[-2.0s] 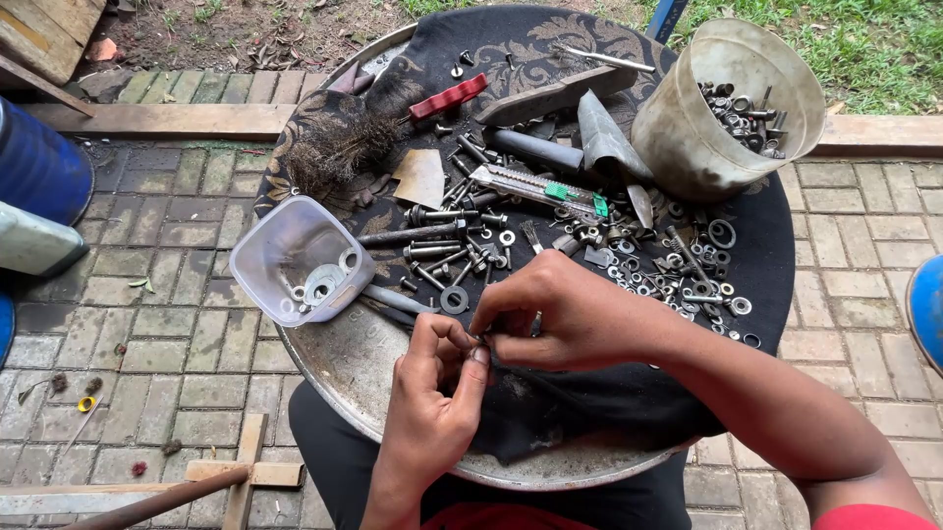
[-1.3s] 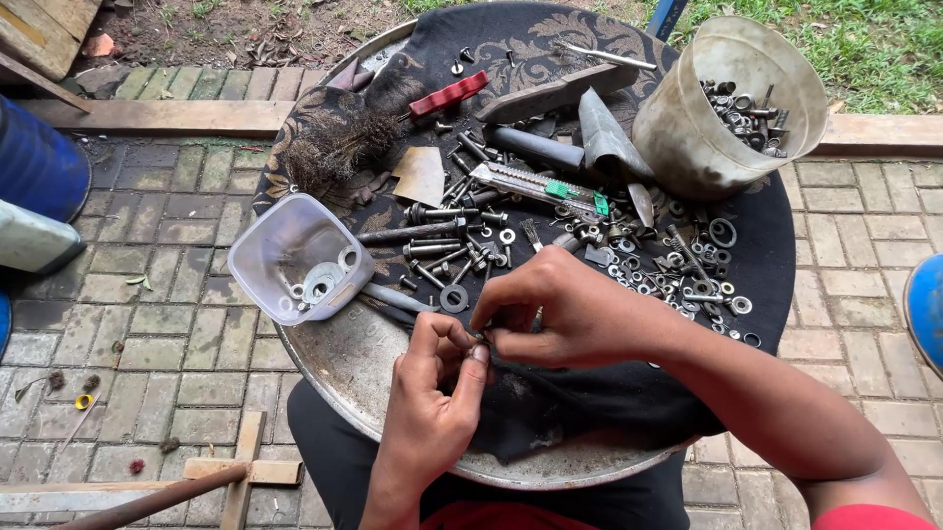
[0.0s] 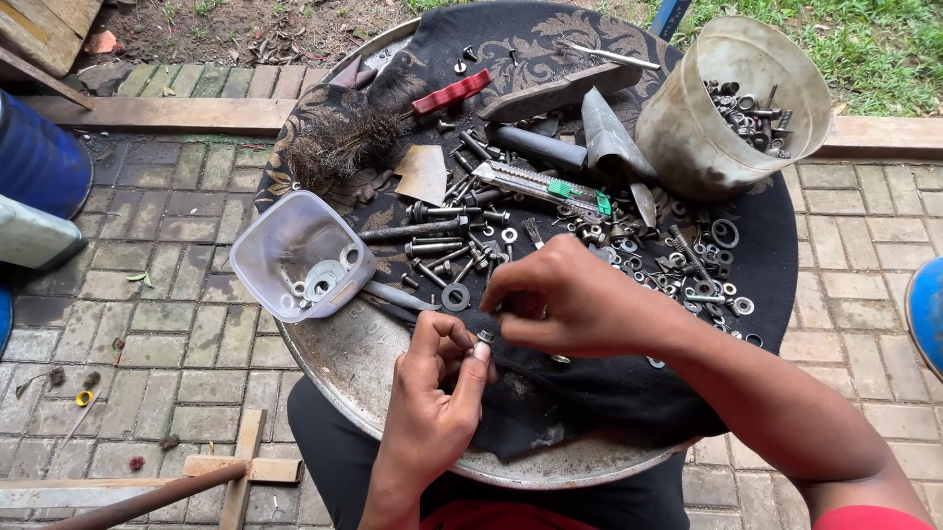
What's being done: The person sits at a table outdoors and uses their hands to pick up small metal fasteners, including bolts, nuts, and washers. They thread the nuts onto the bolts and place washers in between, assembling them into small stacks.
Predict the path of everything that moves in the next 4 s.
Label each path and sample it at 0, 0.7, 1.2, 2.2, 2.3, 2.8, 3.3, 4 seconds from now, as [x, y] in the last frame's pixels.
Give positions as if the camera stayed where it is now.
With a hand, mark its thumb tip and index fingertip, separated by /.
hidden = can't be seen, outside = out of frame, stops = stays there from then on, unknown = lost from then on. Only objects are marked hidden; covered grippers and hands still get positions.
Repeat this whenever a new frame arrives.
short metal bolt with washer: [483, 337] [484, 358] [481, 362] [498, 239] [518, 184] [546, 244] [542, 242] [549, 249]
left hand: [483, 349]/[468, 354] [491, 369]/[463, 349] [494, 373]/[474, 357] [503, 249]/[496, 221] [517, 195]/[520, 169] [540, 255]/[550, 235] [530, 257]/[540, 235] [541, 260]/[536, 244]
right hand: [505, 317]/[492, 320] [483, 312]/[478, 308] [499, 340]/[489, 350] [509, 228]/[505, 215] [526, 203]/[531, 193] [562, 194]/[560, 187] [557, 238]/[547, 223] [555, 244]/[564, 227]

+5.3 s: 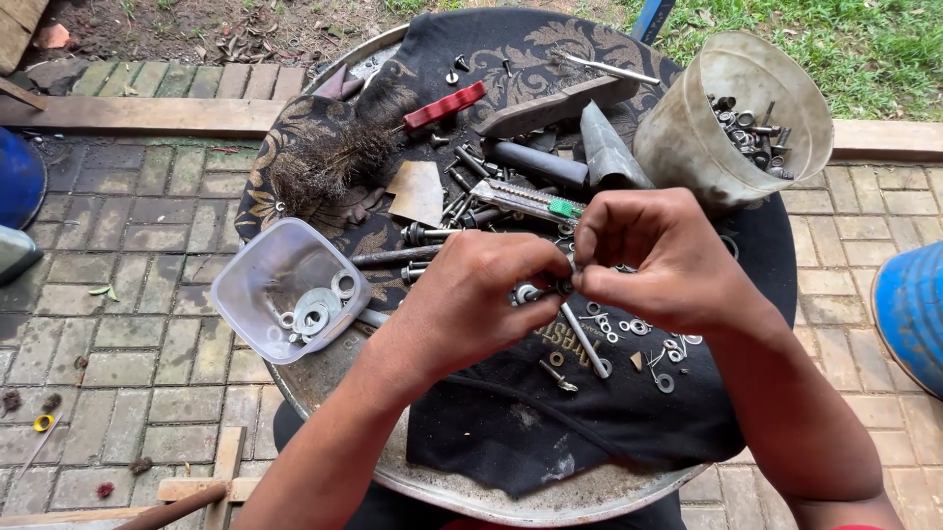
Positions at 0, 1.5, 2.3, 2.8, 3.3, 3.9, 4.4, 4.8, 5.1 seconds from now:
right hand: [573, 274]/[588, 264] [575, 272]/[595, 261] [576, 277]/[593, 267] [584, 277]/[599, 268] [571, 276]/[595, 264] [580, 282]/[602, 273] [580, 273]/[611, 263] [586, 255]/[618, 247] [569, 268]/[569, 256]

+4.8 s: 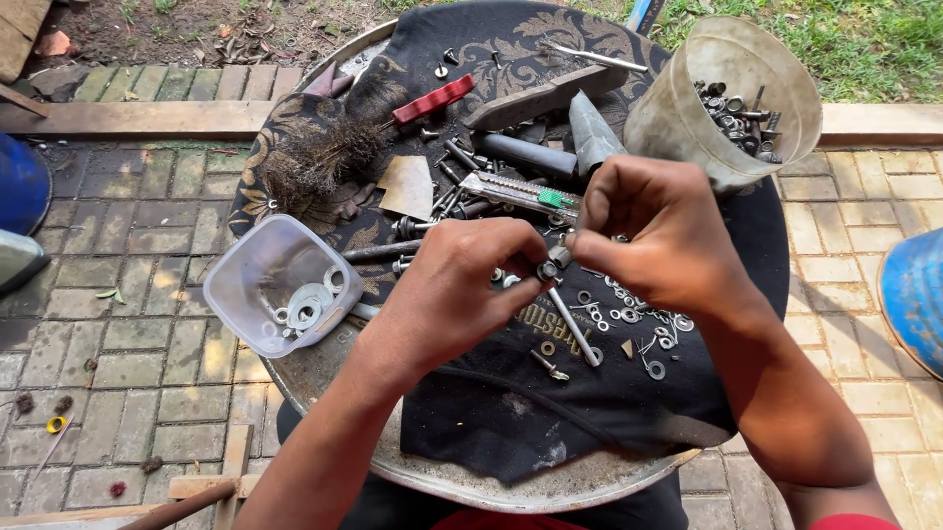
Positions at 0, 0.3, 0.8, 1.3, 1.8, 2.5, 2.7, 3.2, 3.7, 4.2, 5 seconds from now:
short metal bolt with washer: [547, 271] [541, 268] [541, 263] [543, 264] [531, 251] [529, 246] [528, 245] [533, 247] [538, 250] stops
left hand: [546, 283]/[539, 268] [532, 277]/[530, 265] [530, 274]/[528, 262] [537, 273]/[529, 264] [527, 263]/[521, 254] [522, 258]/[519, 249] [523, 260]/[518, 248] [508, 217]/[528, 202] [521, 235]/[528, 247] [538, 258]/[535, 252] [495, 242]/[545, 213]
right hand: [569, 242]/[598, 233] [551, 255]/[551, 244] [563, 254]/[557, 251] [566, 256]/[562, 254] [545, 257]/[542, 251] [539, 271]/[551, 255] [539, 261]/[548, 253] [547, 243]/[546, 229] [543, 248]/[544, 237] [549, 258]/[566, 240] [554, 229]/[558, 226]

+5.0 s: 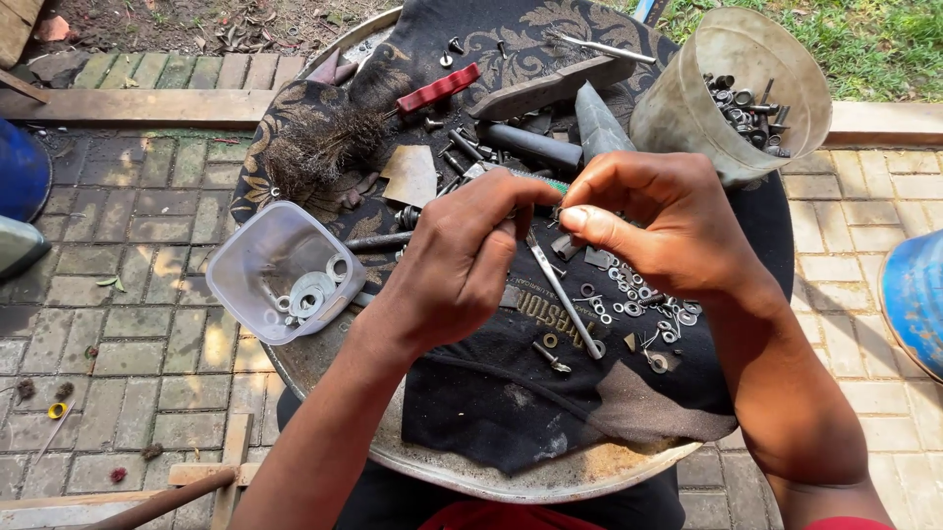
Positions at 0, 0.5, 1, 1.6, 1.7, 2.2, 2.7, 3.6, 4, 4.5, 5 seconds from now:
left hand: [505, 230]/[556, 201] [551, 250]/[565, 201] [544, 266]/[542, 249] [553, 266]/[533, 257] [549, 269]/[533, 259] [551, 264]/[523, 257] [550, 265]/[522, 253] [548, 269]/[521, 257] [550, 271]/[529, 258] [556, 270]/[552, 254] [554, 268]/[547, 256]
right hand: [564, 219]/[567, 215] [564, 228]/[577, 238] [556, 240]/[575, 254] [553, 242]/[575, 252] [550, 249]/[580, 261] [551, 248]/[581, 260] [554, 244]/[580, 255] [552, 249]/[577, 259] [555, 253]/[585, 265] [558, 253]/[590, 264] [565, 256]/[588, 265]

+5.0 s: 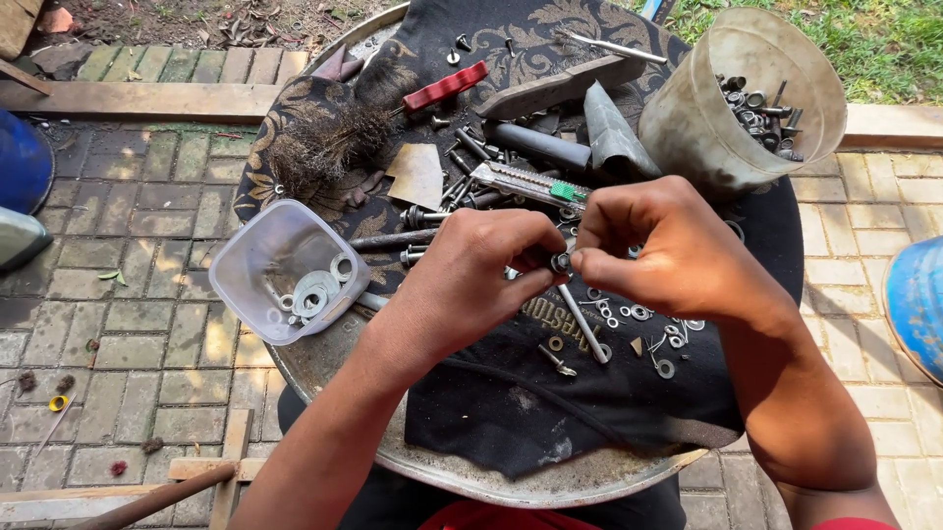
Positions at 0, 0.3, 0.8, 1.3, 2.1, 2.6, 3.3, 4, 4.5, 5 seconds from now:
left hand: [562, 272]/[556, 260] [560, 273]/[554, 262] [560, 271]/[554, 259] [563, 277]/[555, 265] [562, 271]/[552, 263] [563, 274]/[556, 267] [572, 280]/[559, 268] [561, 274]/[552, 272] [557, 277]/[539, 286] [557, 274]/[554, 278]

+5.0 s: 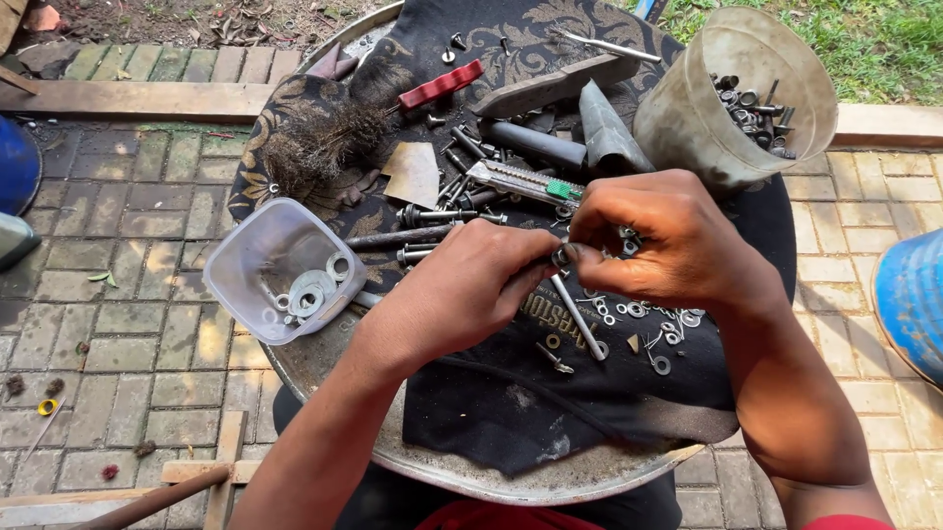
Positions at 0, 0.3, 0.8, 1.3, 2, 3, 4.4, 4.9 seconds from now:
left hand: [554, 270]/[551, 273] [556, 270]/[556, 267] [558, 270]/[555, 269] [556, 276]/[554, 272] [556, 273]/[548, 274] [550, 265]/[537, 274] [543, 265]/[533, 251] [555, 256]/[526, 260]

